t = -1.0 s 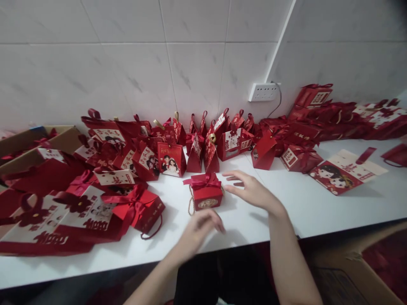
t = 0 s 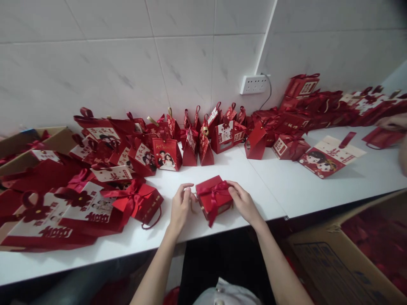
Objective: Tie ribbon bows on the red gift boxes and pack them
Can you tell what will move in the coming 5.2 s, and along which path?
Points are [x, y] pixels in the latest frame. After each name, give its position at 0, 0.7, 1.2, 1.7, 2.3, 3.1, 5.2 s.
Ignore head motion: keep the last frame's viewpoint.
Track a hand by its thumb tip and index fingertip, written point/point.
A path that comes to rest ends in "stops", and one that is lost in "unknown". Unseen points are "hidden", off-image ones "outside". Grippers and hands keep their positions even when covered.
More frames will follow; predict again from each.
red gift box with gold rope handles: [214, 197] [217, 208] [217, 207] [220, 205] [237, 210] [251, 210] hidden
left hand: [189, 186]/[193, 184] [202, 198]/[199, 212] [201, 198]/[198, 212] [226, 220]/[227, 224] [241, 240]/[247, 244] [262, 244]/[264, 251] unknown
right hand: [227, 188]/[223, 182] [225, 190]/[232, 200] [231, 201]/[232, 199] [223, 223]/[233, 185] [242, 225]/[261, 194] [253, 224]/[276, 202] unknown

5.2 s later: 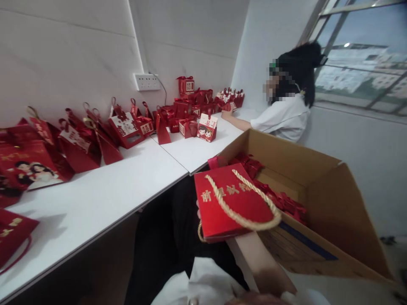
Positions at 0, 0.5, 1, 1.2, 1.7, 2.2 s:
red gift box with gold rope handles: hidden hidden [203, 215] [199, 222] [212, 236] [250, 241]

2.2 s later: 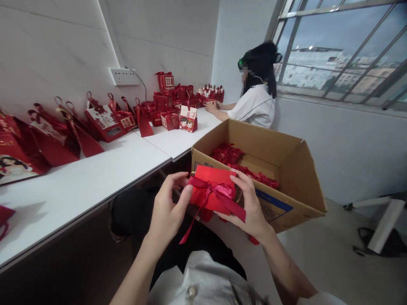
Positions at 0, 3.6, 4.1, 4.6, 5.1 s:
red gift box with red cord handles: [5, 220] [5, 220] [5, 220] [5, 220] outside

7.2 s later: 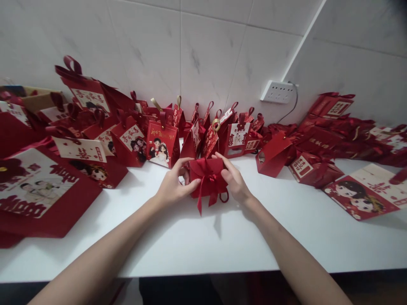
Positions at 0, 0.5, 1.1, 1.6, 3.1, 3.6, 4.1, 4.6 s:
left hand: [199, 180]/[194, 162] [200, 180]/[188, 164] [196, 166]/[189, 178] [190, 164]/[187, 172] [209, 105]/[213, 92] [203, 126]/[192, 140] [194, 167]/[192, 170] [198, 171]/[186, 170]
right hand: [220, 169]/[214, 153] [207, 183]/[221, 148] [217, 169]/[220, 168] unknown

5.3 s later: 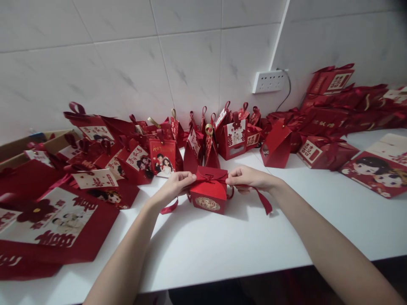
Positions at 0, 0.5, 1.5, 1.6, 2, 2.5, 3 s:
red gift box with red cord handles: [209, 191] [213, 199] [217, 201] stops
left hand: [201, 177]/[188, 186] [199, 188]/[184, 193] [203, 194]/[196, 200] [205, 195]/[197, 202] [208, 191]/[196, 202] [200, 187]/[199, 188] [219, 173]/[215, 176]
right hand: [224, 183]/[236, 186] [230, 190]/[238, 189] [229, 187]/[229, 187] [224, 187]/[222, 187] [215, 181]/[208, 181] [212, 182]/[212, 177] [215, 182]/[211, 182]

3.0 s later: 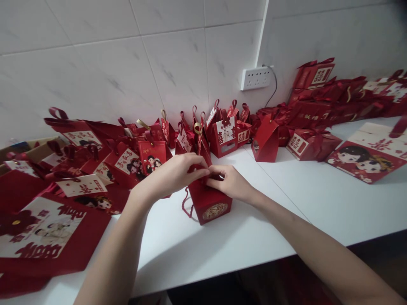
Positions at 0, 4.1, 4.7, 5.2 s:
right hand: [205, 181]/[201, 181] outside unknown

